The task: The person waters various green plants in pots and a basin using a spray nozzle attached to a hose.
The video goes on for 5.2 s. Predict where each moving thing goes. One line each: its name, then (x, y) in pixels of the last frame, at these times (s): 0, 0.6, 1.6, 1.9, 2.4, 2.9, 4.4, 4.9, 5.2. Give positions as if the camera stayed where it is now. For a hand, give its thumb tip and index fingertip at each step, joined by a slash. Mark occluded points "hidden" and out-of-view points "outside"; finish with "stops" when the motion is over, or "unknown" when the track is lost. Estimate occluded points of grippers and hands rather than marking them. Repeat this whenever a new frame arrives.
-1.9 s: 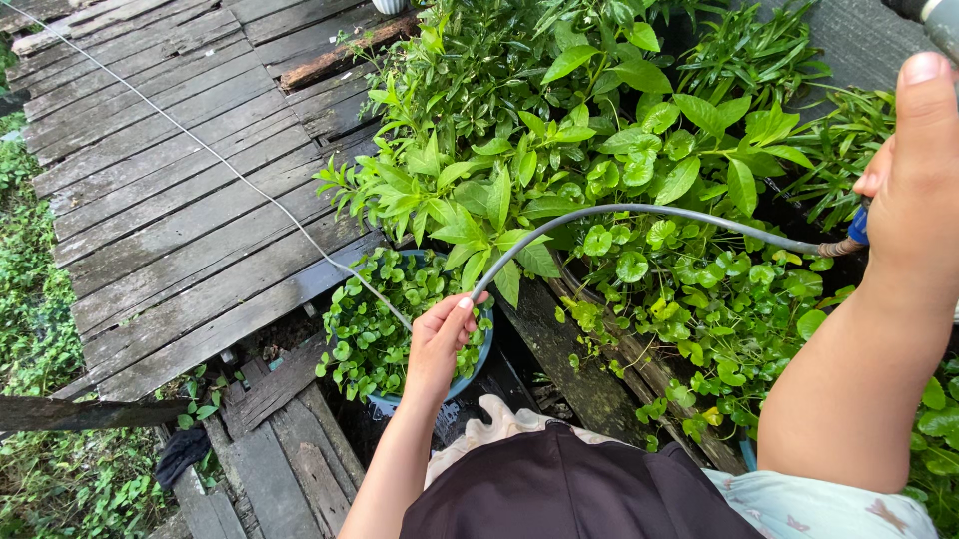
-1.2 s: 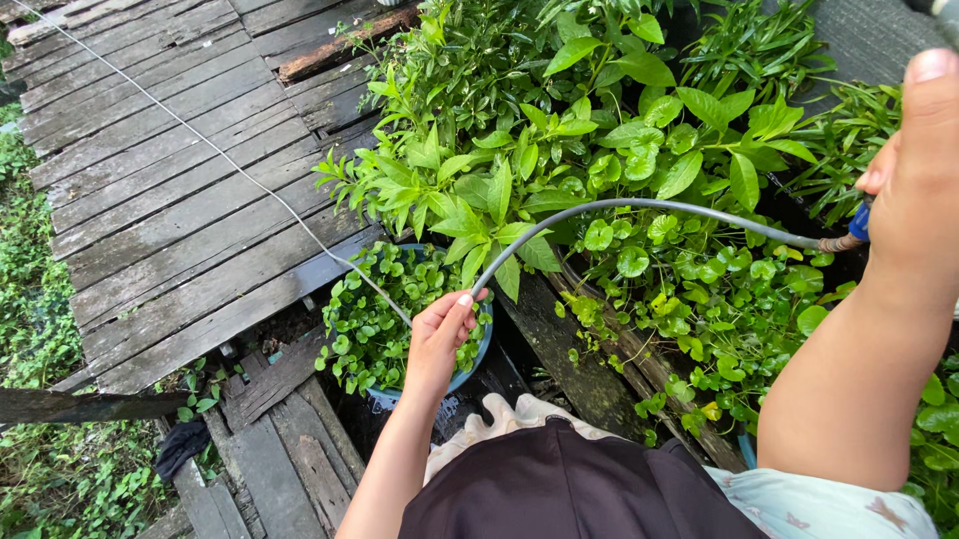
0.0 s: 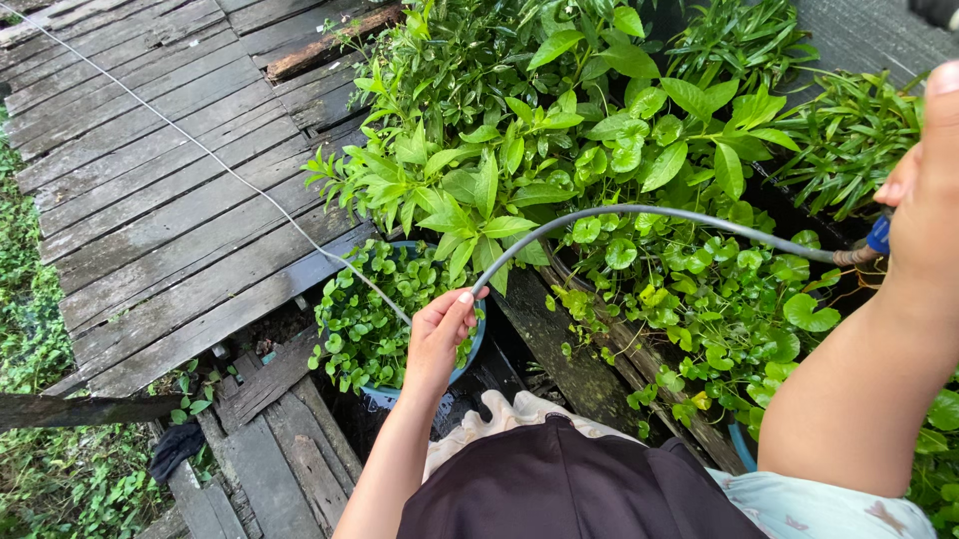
gray spray nozzle with brass tip: (945, 15) (883, 229) (756, 91) (680, 127) (608, 179) (519, 220) (437, 232) (462, 225) (505, 204)
thin gray hose: (477, 287) (475, 290) (447, 293) (435, 298) (424, 309) (408, 316) (385, 318) (394, 311) (405, 310)
left hand: (468, 297)/(486, 293) (467, 299)/(485, 293) (439, 303)/(456, 295) (428, 307)/(446, 300) (417, 318)/(435, 311) (401, 325)/(418, 318) (380, 327)/(397, 318) (389, 322)/(406, 313) (399, 318)/(415, 311)
right hand: (936, 122)/(904, 183) (945, 118)/(910, 189) (714, 124)/(745, 141) (655, 158)/(688, 159) (592, 213)/(622, 201) (511, 255)/(539, 238) (432, 263)/(459, 243) (458, 257)/(486, 239) (496, 233)/(520, 221)

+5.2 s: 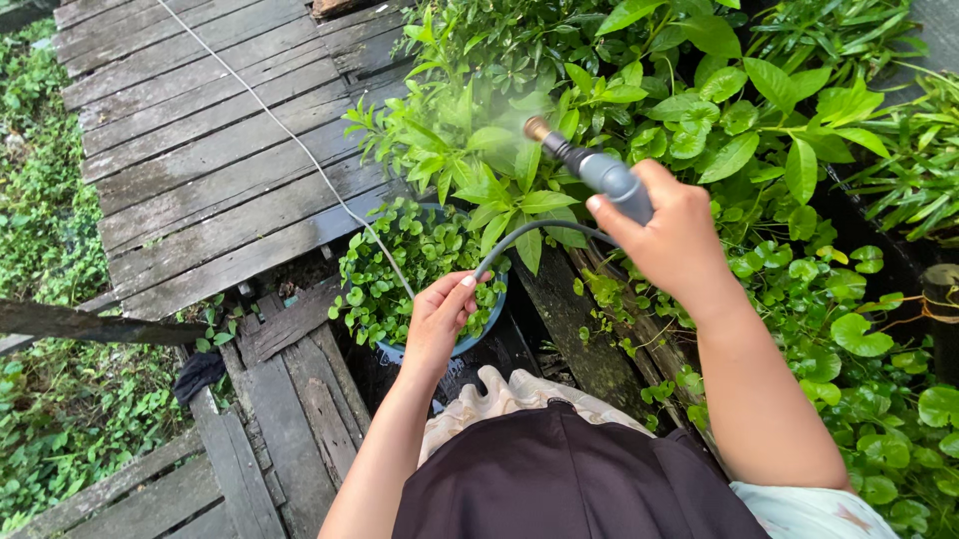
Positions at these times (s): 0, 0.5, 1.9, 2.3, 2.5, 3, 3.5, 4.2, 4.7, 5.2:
gray spray nozzle with brass tip: (608, 175) (749, 134) (773, 99) (735, 90) (732, 90) (791, 77) (783, 87) (723, 128) (707, 133) (703, 123)
thin gray hose: (477, 274) (487, 271) (458, 259) (465, 260) (469, 260) (478, 264) (480, 264) (466, 260) stops
left hand: (470, 280)/(486, 276) (480, 278)/(498, 274) (454, 268)/(471, 260) (461, 269)/(478, 263) (465, 269)/(482, 263) (472, 272)/(489, 267) (474, 272)/(491, 267) (461, 270)/(478, 262) stops
right hand: (594, 205)/(621, 196) (715, 167)/(749, 179) (717, 134)/(761, 135) (695, 132)/(736, 139) (694, 126)/(731, 142) (743, 111)/(773, 127) (739, 119)/(774, 132) (682, 156)/(722, 167) (671, 161)/(715, 170) (669, 151)/(706, 163)

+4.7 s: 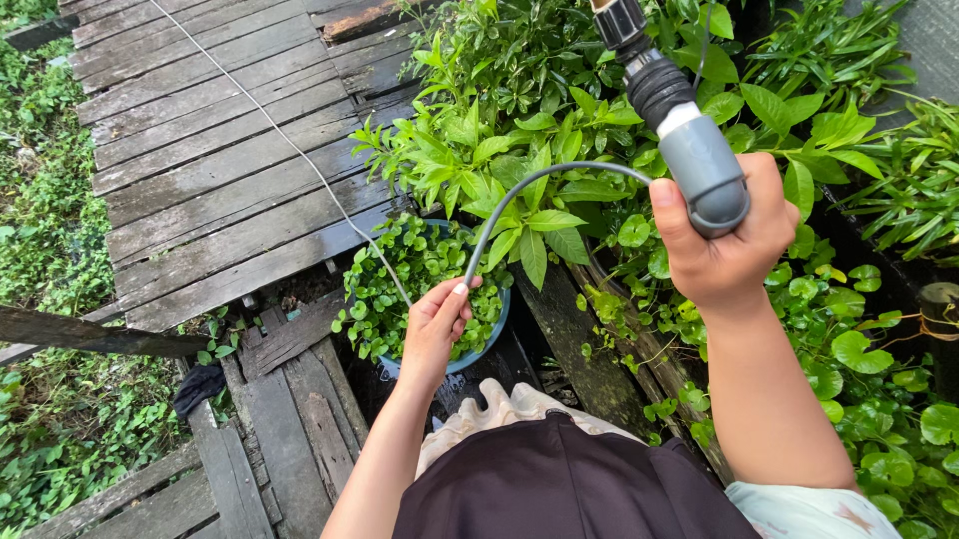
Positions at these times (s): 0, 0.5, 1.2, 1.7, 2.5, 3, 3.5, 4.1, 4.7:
gray spray nozzle with brass tip: (698, 157) (695, 148) (718, 129) (747, 130) (814, 161) (741, 199) (701, 225) (648, 256) (640, 237)
thin gray hose: (468, 280) (472, 282) (474, 282) (474, 285) (487, 293) (487, 297) (489, 303) (498, 312) (479, 318)
left hand: (463, 288)/(479, 280) (467, 290)/(483, 283) (470, 292)/(485, 284) (469, 293)/(486, 284) (480, 300)/(497, 296) (480, 304)/(497, 301) (483, 308)/(498, 306) (493, 319)/(506, 318) (479, 326)/(487, 327)
right hand: (664, 183)/(707, 192) (663, 174)/(699, 186) (683, 160)/(720, 178) (712, 158)/(745, 181) (775, 186)/(805, 205) (707, 219)/(742, 233) (677, 248)/(702, 249) (630, 283)/(654, 275) (624, 259)/(641, 248)

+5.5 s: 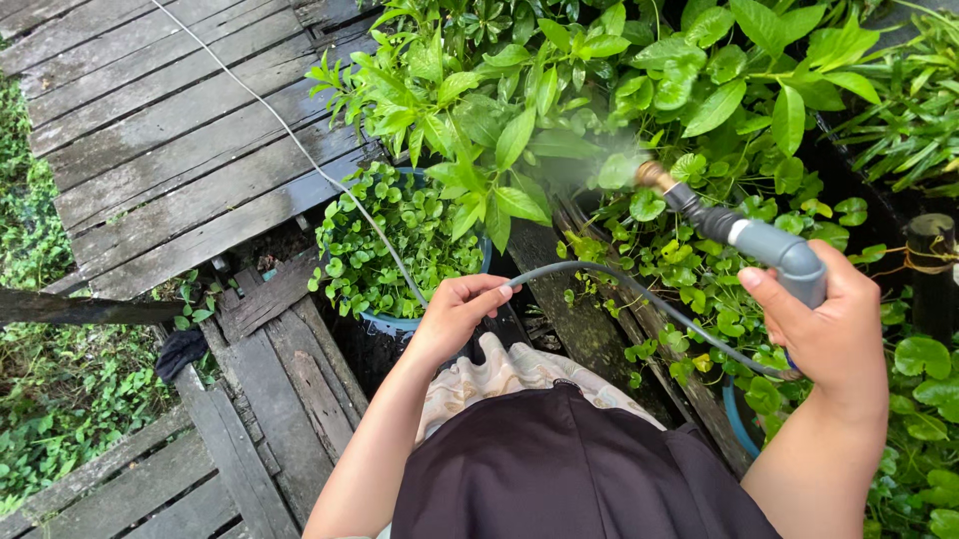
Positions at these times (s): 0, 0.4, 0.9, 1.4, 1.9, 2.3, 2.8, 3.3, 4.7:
gray spray nozzle with brass tip: (773, 247) (766, 267) (866, 254) (930, 278) (845, 341) (910, 421) (847, 479) (768, 511) (667, 482)
thin gray hose: (511, 283) (526, 288) (536, 288) (537, 290) (536, 304) (546, 325) (551, 354) (527, 355) (502, 349)
left hand: (506, 292)/(515, 289) (520, 298)/(528, 298) (530, 296)/(539, 297) (533, 298)/(542, 300) (527, 311)/(535, 314) (539, 332)/(546, 336) (542, 358)/(548, 362) (516, 356)/(521, 362) (489, 349)/(497, 354)
right hand: (748, 276)/(765, 274) (742, 297)/(760, 294) (825, 262)/(842, 269) (884, 282)/(906, 295) (806, 346)/(823, 349) (866, 410)/(878, 426) (811, 481)/(823, 487) (731, 510)/(747, 519) (633, 476)/(649, 501)

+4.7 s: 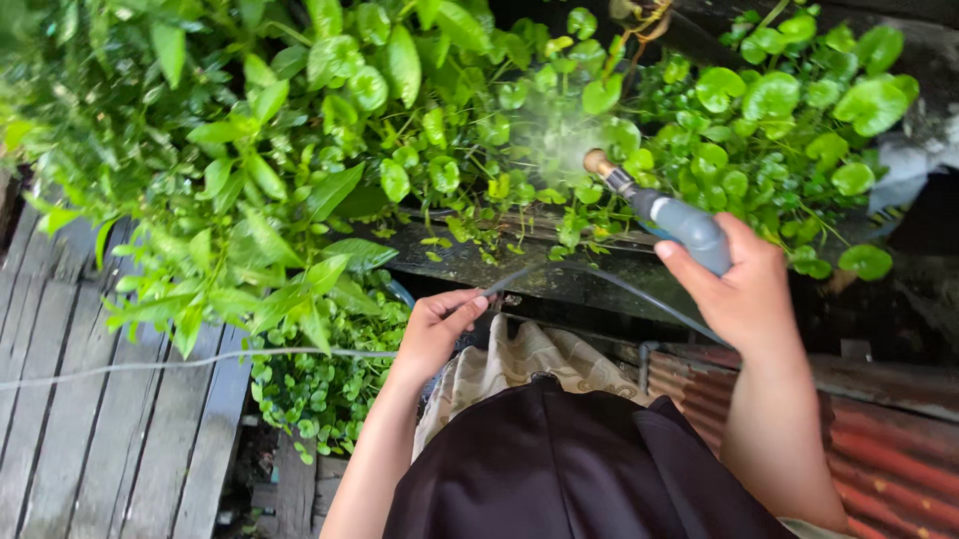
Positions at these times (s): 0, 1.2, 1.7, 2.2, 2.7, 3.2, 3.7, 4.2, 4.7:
gray spray nozzle with brass tip: (685, 223) (437, 30) (490, 57) (588, 94) (643, 74) (533, 91) (728, 98) (789, 163) (819, 135)
thin gray hose: (489, 292) (360, 271) (370, 275) (403, 266) (418, 246) (361, 255) (387, 247) (413, 243) (413, 248)
left hand: (481, 304)/(490, 299) (360, 283)/(374, 268) (367, 285)/(385, 275) (401, 276)/(416, 269) (419, 255)/(432, 248) (357, 265)/(375, 257) (381, 256)/(402, 250) (404, 251)/(424, 246) (406, 257)/(426, 252)
right hand: (664, 248)/(691, 249) (415, 70)/(451, 71) (466, 100)/(498, 111) (557, 120)/(580, 128) (611, 99)/(636, 110) (514, 120)/(538, 120) (708, 108)/(707, 115) (764, 173)/(760, 183) (795, 139)/(786, 155)

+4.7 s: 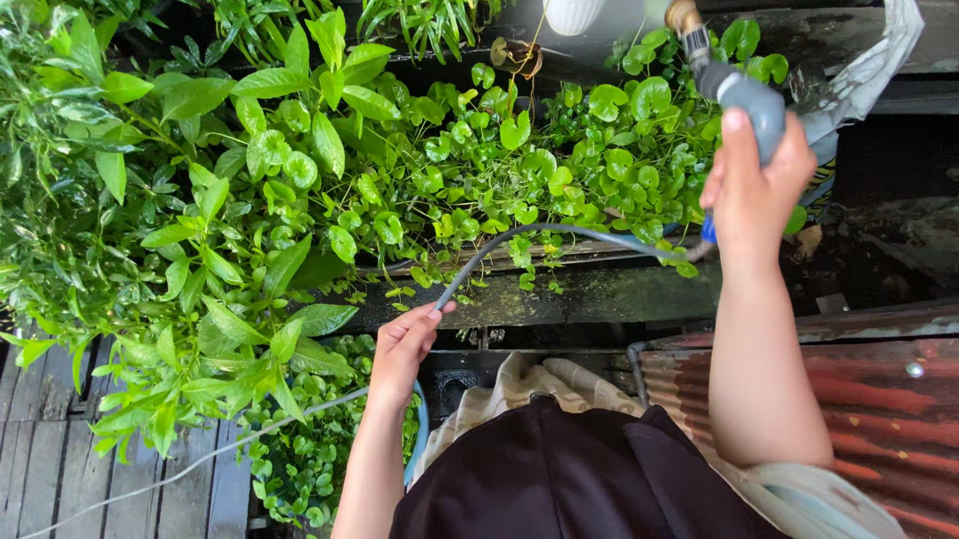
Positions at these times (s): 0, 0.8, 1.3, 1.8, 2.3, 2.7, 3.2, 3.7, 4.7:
gray spray nozzle with brass tip: (752, 103) (727, 59) (839, 100) (871, 121) (913, 133) (905, 182) (901, 196) (907, 200) (808, 193)
thin gray hose: (439, 305) (450, 301) (476, 303) (480, 308) (481, 308) (484, 309) (487, 312) (488, 310) (480, 317)
left hand: (435, 315)/(451, 305) (445, 312)/(463, 295) (470, 312)/(491, 299) (472, 318)/(492, 305) (471, 318)/(493, 306) (474, 319)/(496, 307) (478, 319)/(494, 310) (479, 319)/(495, 308) (472, 326)/(484, 313)
right hand: (735, 113)/(732, 127) (712, 65)/(713, 84) (819, 101)/(813, 116) (862, 113)/(852, 140) (908, 124)/(894, 144) (892, 170)/(885, 189) (878, 189)/(878, 221) (886, 189)/(881, 221) (796, 204)/(791, 213)

